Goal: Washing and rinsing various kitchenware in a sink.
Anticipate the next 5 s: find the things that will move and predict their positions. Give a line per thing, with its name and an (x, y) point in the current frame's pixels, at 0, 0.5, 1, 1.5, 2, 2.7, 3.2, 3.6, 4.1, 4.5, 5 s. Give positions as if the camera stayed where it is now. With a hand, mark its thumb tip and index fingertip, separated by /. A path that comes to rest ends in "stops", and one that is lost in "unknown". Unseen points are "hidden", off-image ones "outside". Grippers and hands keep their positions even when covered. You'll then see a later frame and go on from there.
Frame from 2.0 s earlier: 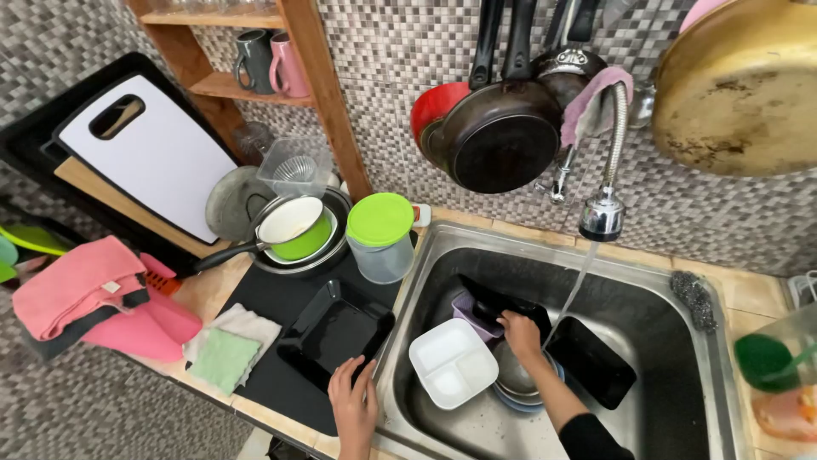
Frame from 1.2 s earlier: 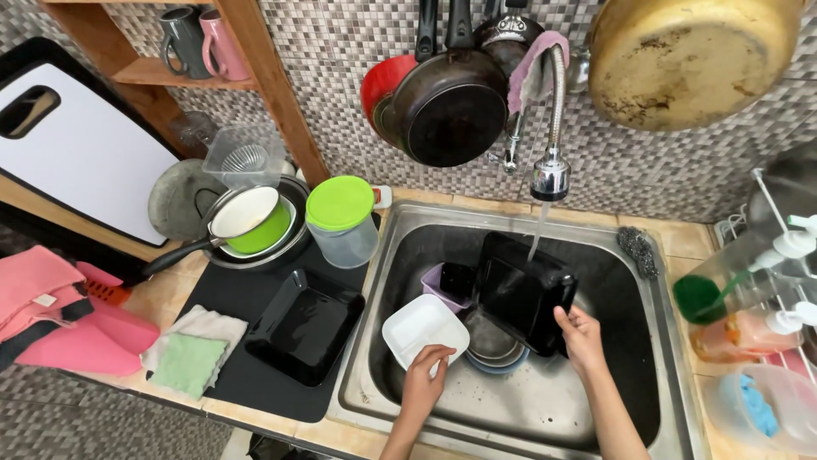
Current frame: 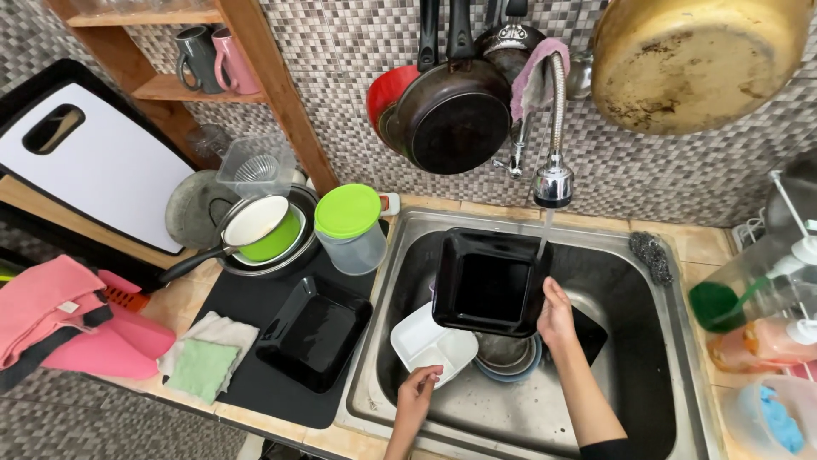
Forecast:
black square plate: (492, 282) (553, 301) (557, 309) (516, 303) (503, 306) (567, 312) (531, 301) (520, 326) (530, 316) (543, 303) (501, 290)
left hand: (434, 373)/(442, 368) (462, 347)/(471, 342) (471, 287)/(498, 291) (487, 333)/(455, 300) (475, 338)/(446, 307) (519, 335)/(506, 308) (504, 317)/(483, 281) (478, 341)/(479, 329) (506, 322)/(488, 295) (469, 320)/(477, 313) (436, 323)/(448, 318)
right hand: (548, 282)/(545, 275) (616, 309)/(615, 302) (578, 345)/(567, 343) (589, 334)/(597, 310) (569, 318)/(569, 305) (644, 337)/(656, 321) (578, 335)/(585, 326) (583, 337)/(589, 327) (557, 367)/(553, 347) (576, 335)/(568, 326) (552, 305)/(536, 294)

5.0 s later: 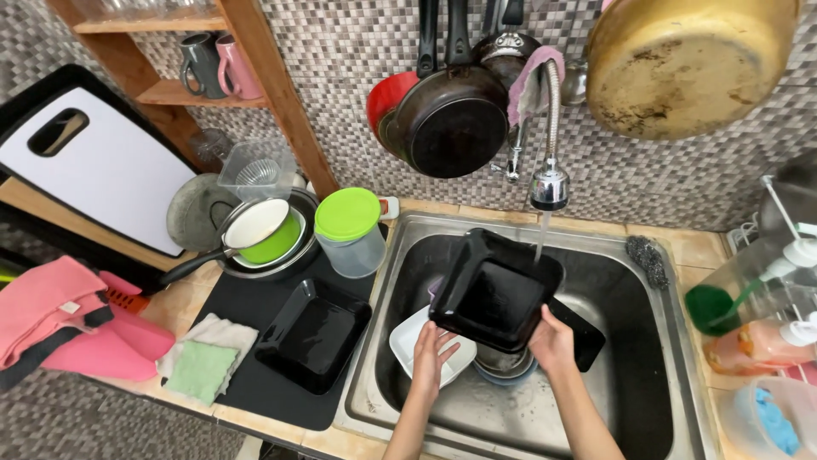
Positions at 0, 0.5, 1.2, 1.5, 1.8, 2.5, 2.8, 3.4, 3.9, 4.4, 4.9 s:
black square plate: (495, 290) (496, 314) (555, 347) (558, 344) (544, 335) (519, 326) (516, 310) (501, 340) (379, 292) (307, 332) (306, 331)
left hand: (431, 324)/(442, 318) (454, 339)/(457, 330) (521, 333)/(523, 322) (532, 325)/(533, 313) (516, 305)/(519, 297) (480, 292)/(477, 284) (440, 267)/(446, 257) (437, 294)/(439, 288) (354, 305)/(352, 297) (336, 325)/(336, 314) (360, 321)/(356, 307)
right hand: (545, 305)/(529, 295) (527, 329)/(515, 324) (541, 353)/(526, 343) (540, 360)/(527, 352) (544, 369)/(527, 358) (542, 359)/(529, 352) (550, 368)/(543, 365) (551, 365)/(541, 357) (539, 388)/(548, 387) (531, 402)/(541, 398) (520, 401)/(527, 392)

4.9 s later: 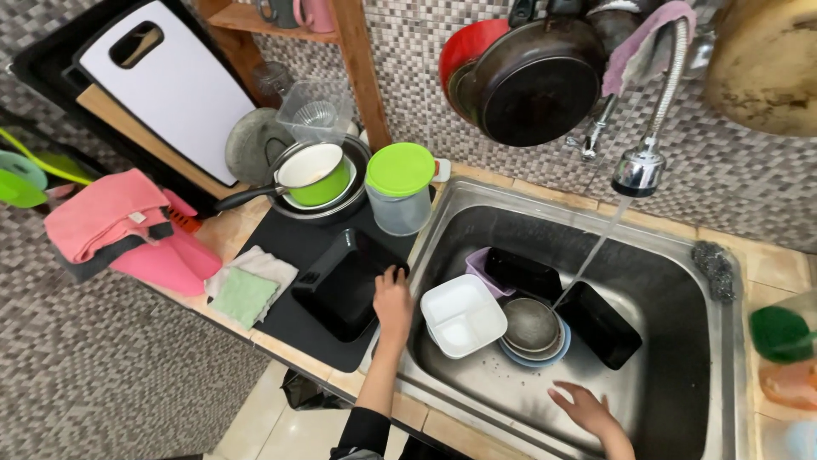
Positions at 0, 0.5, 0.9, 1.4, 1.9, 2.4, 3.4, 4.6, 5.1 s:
black square plate: (522, 275) (522, 275) (549, 259) (629, 281) (680, 258) (627, 257) (672, 252) (649, 305) (662, 277)
left hand: (403, 282)/(402, 268) (411, 302)/(404, 284) (419, 322)/(422, 313) (515, 317)/(520, 315) (547, 302)/(547, 293) (531, 303)/(534, 288) (549, 324)/(530, 282) (516, 310)/(528, 312) (520, 310)/(529, 309)
right hand: (548, 391)/(556, 384) (537, 310)/(538, 286) (560, 299)/(554, 290) (624, 337)/(610, 322) (650, 344)/(637, 320) (577, 331)/(575, 308) (626, 318)/(618, 306) (660, 353)/(658, 353) (647, 325)/(642, 310)

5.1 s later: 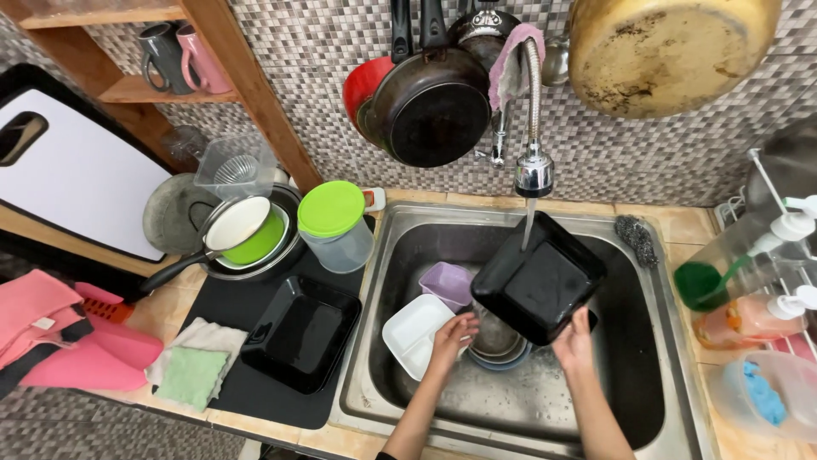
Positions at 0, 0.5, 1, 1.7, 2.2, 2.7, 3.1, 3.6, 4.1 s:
black square plate: (537, 279) (493, 304) (514, 319) (517, 315) (496, 300) (479, 300) (479, 329) (471, 327) (400, 309)
left hand: (464, 320)/(474, 316) (424, 302)/(437, 296) (471, 318)/(472, 308) (454, 311)/(458, 298) (432, 307)/(436, 294) (415, 313)/(419, 302) (422, 327)/(423, 320) (419, 330)/(416, 320) (371, 331)/(367, 319)
right hand: (580, 306)/(574, 293) (544, 311)/(538, 298) (553, 331)/(538, 328) (547, 351)/(536, 342) (539, 351)/(530, 342) (541, 349)/(533, 346) (545, 345)/(520, 341) (546, 339)/(523, 334) (525, 384)/(527, 369)

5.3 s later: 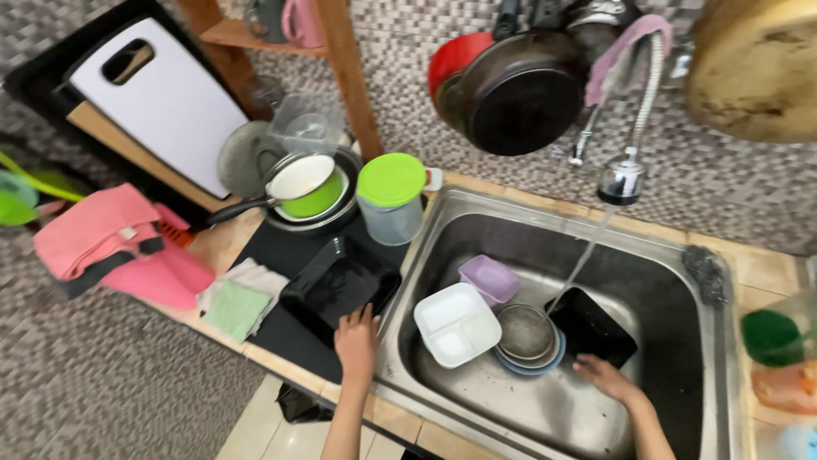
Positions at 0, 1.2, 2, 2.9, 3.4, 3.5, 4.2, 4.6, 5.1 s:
black square plate: (592, 330) (608, 300) (577, 312) (584, 293) (628, 297) (628, 290) (543, 281) (557, 285) (620, 320)
left hand: (376, 320)/(369, 306) (513, 337)/(518, 327) (505, 312)/(526, 312) (487, 331)/(506, 335) (478, 334)/(495, 336) (476, 335)/(493, 337) (460, 323)/(476, 323) (479, 308)/(488, 298) (542, 336)/(548, 320)
right hand: (571, 365)/(577, 355) (630, 359)/(613, 337) (593, 361)/(581, 348) (621, 336)/(616, 327) (653, 351)/(650, 331) (650, 344)/(646, 323) (588, 317)/(575, 304) (598, 324)/(591, 310) (669, 361)/(635, 338)

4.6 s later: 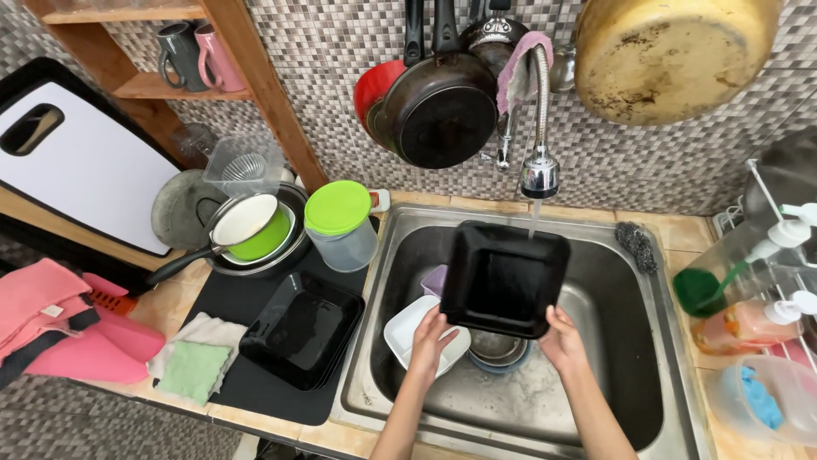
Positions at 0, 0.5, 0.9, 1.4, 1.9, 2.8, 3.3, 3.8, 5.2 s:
black square plate: (504, 279) (564, 300) (552, 304) (559, 303) (554, 316) (462, 316) (415, 301) (423, 322) (293, 322)
left hand: (438, 315)/(445, 304) (498, 330)/(502, 313) (502, 331)/(507, 317) (488, 341)/(494, 328) (483, 346)/(490, 338) (413, 346)/(417, 336) (359, 341)/(362, 327) (372, 357)/(376, 344) (305, 393)/(313, 365)
right hand: (549, 308)/(540, 296) (614, 329)/(583, 314) (572, 340)/(555, 325) (563, 339)/(552, 321) (560, 340)/(545, 329) (560, 381)/(579, 366) (538, 387)/(548, 381) (536, 388)/(543, 383) (507, 345)/(508, 339)

